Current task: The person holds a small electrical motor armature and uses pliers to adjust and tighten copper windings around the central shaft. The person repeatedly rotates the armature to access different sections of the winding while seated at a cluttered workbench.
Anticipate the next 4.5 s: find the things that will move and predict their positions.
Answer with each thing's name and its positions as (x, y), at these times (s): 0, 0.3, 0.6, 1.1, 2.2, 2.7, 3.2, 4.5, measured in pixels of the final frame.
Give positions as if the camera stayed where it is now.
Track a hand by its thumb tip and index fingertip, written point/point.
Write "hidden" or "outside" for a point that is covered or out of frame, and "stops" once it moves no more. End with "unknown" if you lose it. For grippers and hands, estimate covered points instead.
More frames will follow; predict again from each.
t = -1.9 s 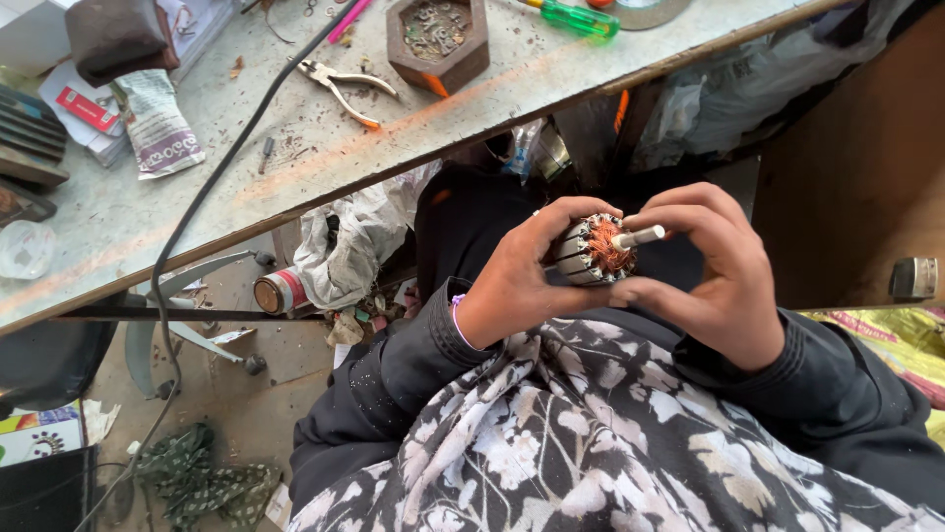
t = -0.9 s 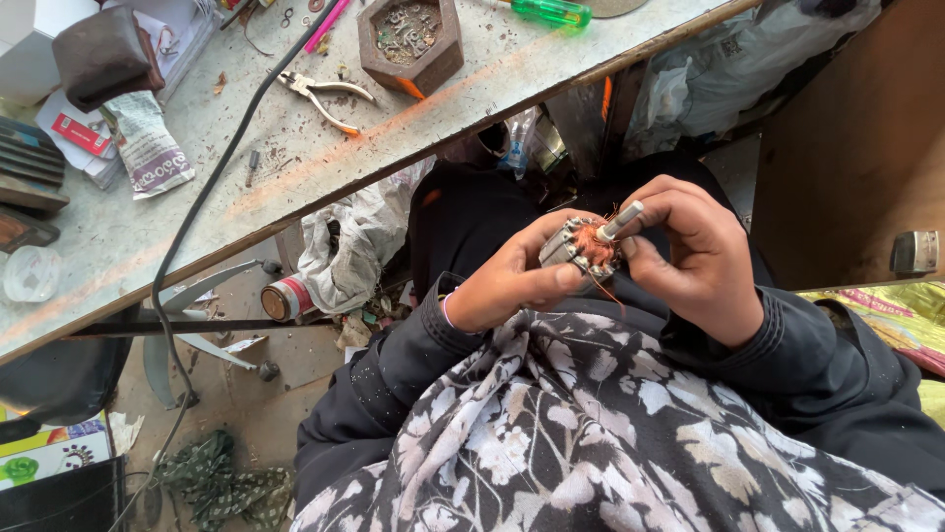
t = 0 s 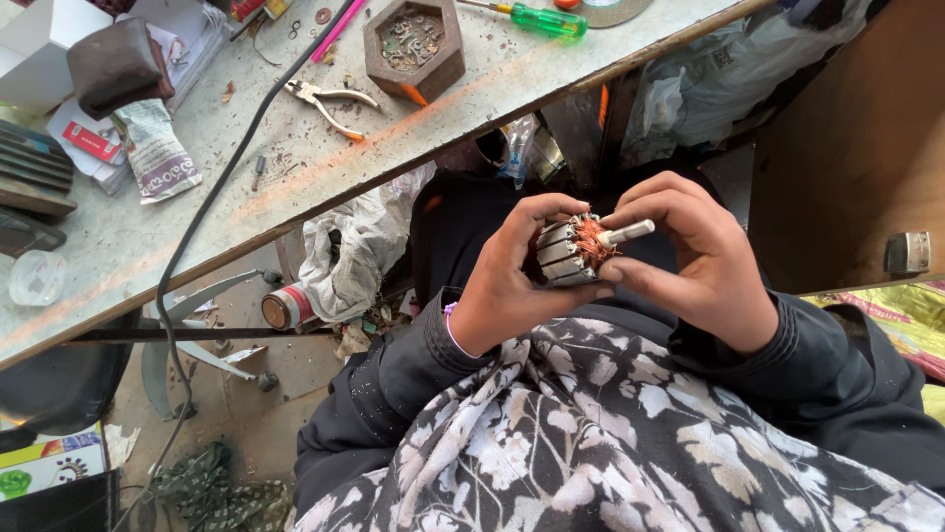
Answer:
left hand: (606, 293)/(578, 204) (605, 304)/(589, 209) (587, 287)/(601, 220) (581, 269)/(595, 216) (606, 300)/(587, 208) (607, 296)/(584, 206) (605, 299)/(586, 209) (592, 288)/(580, 200)
right hand: (611, 271)/(614, 220) (635, 246)/(630, 230) (637, 242)/(631, 232) (622, 234)/(630, 214) (620, 239)/(617, 212) (627, 252)/(614, 227) (637, 244)/(628, 218) (629, 247)/(649, 188)

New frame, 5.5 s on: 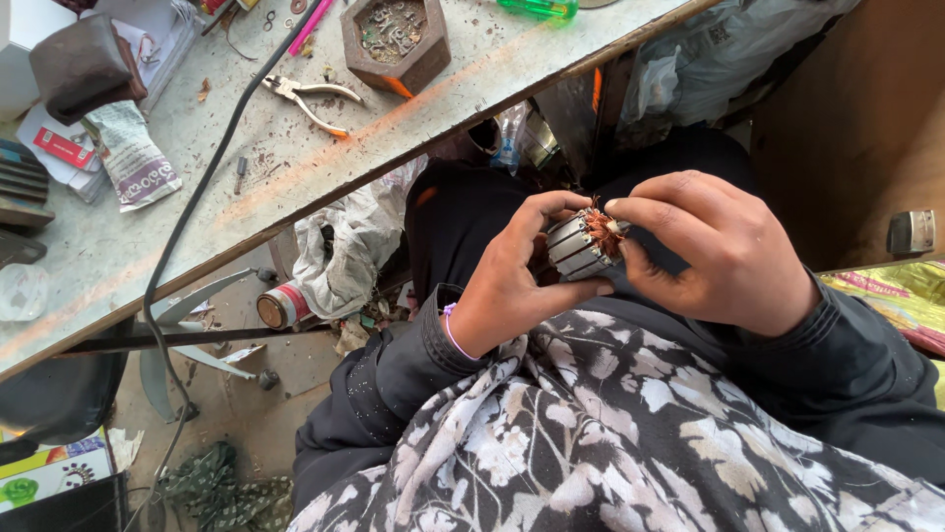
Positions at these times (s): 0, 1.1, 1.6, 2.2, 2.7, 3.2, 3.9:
motor armature with copper windings: (585, 244) (618, 253) (651, 267) (667, 270) (665, 265) (656, 256) (653, 254)
left hand: (608, 291)/(584, 200) (630, 307)/(630, 216) (650, 314)/(671, 218) (663, 316)/(689, 226) (664, 300)/(683, 221) (660, 305)/(677, 215) (657, 305)/(668, 213)
right hand: (627, 244)/(618, 207) (664, 258)/(663, 227) (732, 258)/(722, 218) (727, 306)/(729, 280) (701, 294)/(704, 279) (707, 276)/(711, 245) (714, 264)/(716, 252)

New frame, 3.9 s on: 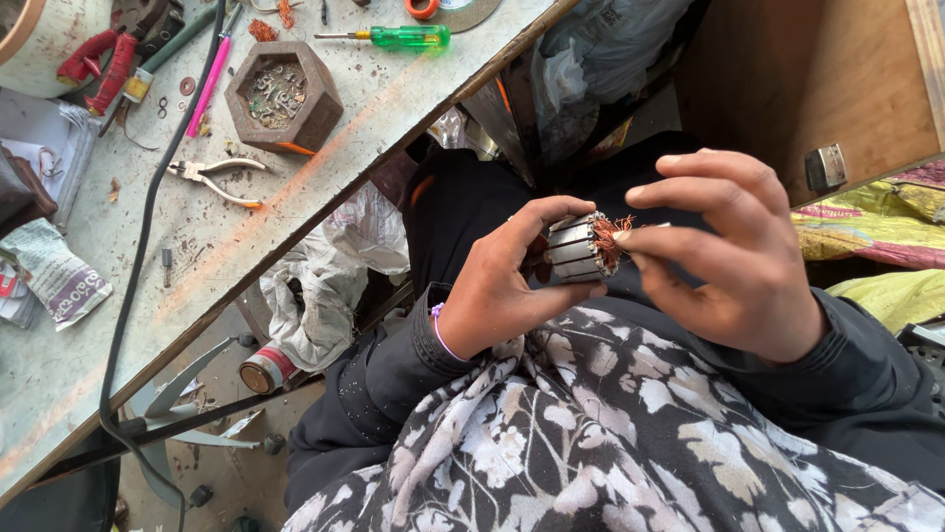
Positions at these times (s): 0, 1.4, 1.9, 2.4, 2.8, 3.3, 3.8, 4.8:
left hand: (601, 296)/(589, 205) (603, 293)/(594, 204) (601, 291)/(590, 204) (602, 292)/(587, 198) (600, 285)/(585, 196) (596, 281)/(595, 197) (579, 257)/(602, 217) (556, 222)/(610, 266)
right hand: (641, 246)/(636, 236) (625, 249)/(626, 236) (628, 237)/(635, 226) (647, 231)/(639, 191) (622, 236)/(621, 213) (690, 205)/(662, 168) (645, 221)/(644, 182) (631, 225)/(633, 208)

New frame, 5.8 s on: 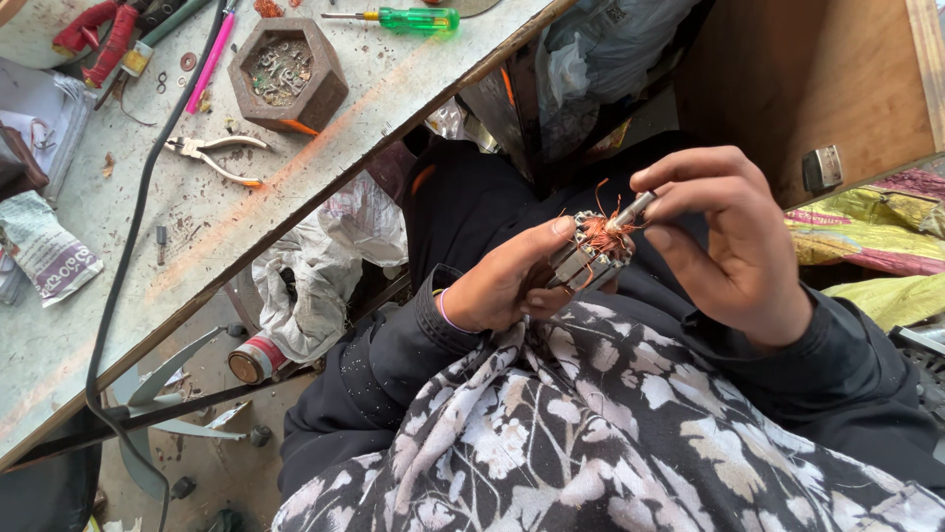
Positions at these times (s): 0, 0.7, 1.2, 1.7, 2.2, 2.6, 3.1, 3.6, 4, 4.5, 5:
motor armature with copper windings: (594, 251) (594, 241) (592, 238) (589, 233) (591, 234) (592, 234) (596, 236) (598, 237) (594, 233) (599, 243) (605, 264)
left hand: (565, 216)/(614, 251) (578, 229)/(609, 223) (588, 244)/(608, 216) (598, 251)/(603, 211) (606, 266)/(594, 200) (606, 269)/(587, 194) (602, 264)/(593, 200) (605, 270)/(593, 199) (609, 270)/(591, 194) (589, 245)/(604, 212) (572, 231)/(615, 254)
right hand: (642, 232)/(653, 196) (637, 222)/(631, 192) (642, 245)/(624, 198) (632, 224)/(626, 200) (630, 228)/(622, 204) (652, 222)/(627, 190) (656, 209)/(629, 177) (656, 208)/(630, 180) (640, 216)/(628, 183) (666, 227)/(635, 187) (648, 273)/(629, 217)

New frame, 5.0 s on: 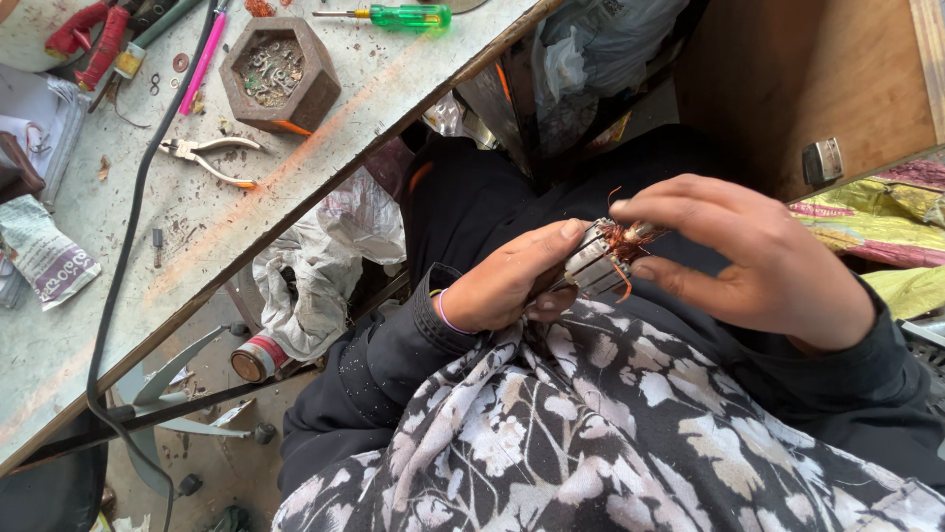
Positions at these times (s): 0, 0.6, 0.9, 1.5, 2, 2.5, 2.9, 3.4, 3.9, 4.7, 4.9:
motor armature with copper windings: (602, 257) (595, 257) (552, 277) (515, 313) (521, 313) (515, 313) (510, 303) (509, 311) (518, 321) (523, 332) (512, 317)
left hand: (569, 224)/(613, 246) (601, 301)/(619, 246) (578, 332)/(572, 250) (552, 360)/(517, 273) (550, 362)/(511, 278) (545, 357)/(509, 273) (518, 346)/(514, 267) (508, 352)/(523, 280) (513, 366)/(530, 296) (530, 377)/(535, 292) (538, 360)/(512, 277)
right hand: (645, 265)/(624, 209) (641, 228)/(633, 210) (603, 289)/(585, 233) (558, 301)/(552, 280) (579, 291)/(572, 260) (572, 320)/(543, 317) (573, 288)/(575, 281) (558, 307)/(542, 285) (567, 316)/(556, 298) (573, 289)/(560, 276) (576, 283)/(559, 260)

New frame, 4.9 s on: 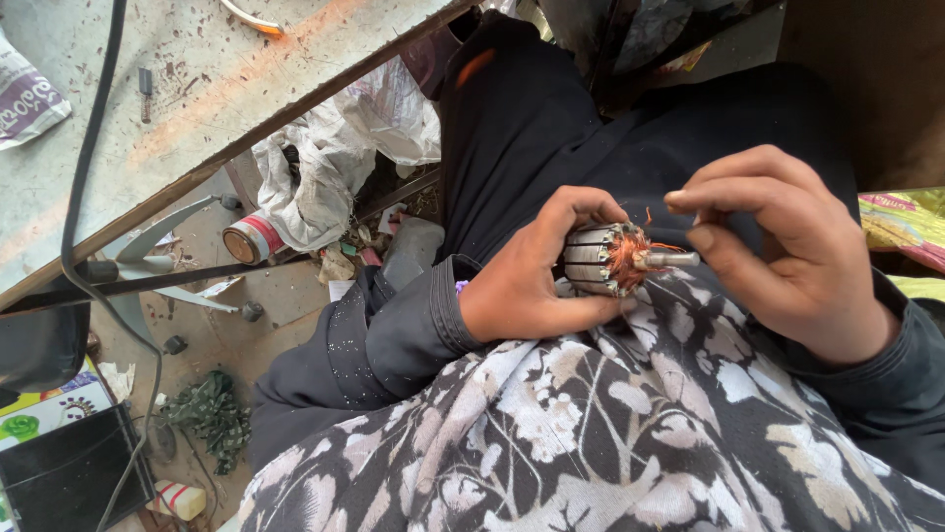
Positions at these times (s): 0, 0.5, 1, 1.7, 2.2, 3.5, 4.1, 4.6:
motor armature with copper windings: (605, 259) (614, 239) (616, 252) (618, 261) (614, 259) (608, 261) (605, 265) (606, 269)
left hand: (624, 313)/(618, 213) (628, 291)/(608, 195) (634, 300)/(650, 226) (636, 320)/(644, 227) (635, 317)/(637, 222) (597, 266)/(641, 225) (599, 280)/(647, 245) (587, 292)/(645, 254)
right hand: (698, 236)/(687, 203) (670, 266)/(678, 216) (670, 255)/(666, 223) (682, 251)/(678, 218) (663, 265)/(671, 234) (664, 254)/(641, 245) (666, 282)/(637, 272) (674, 244)/(675, 239)

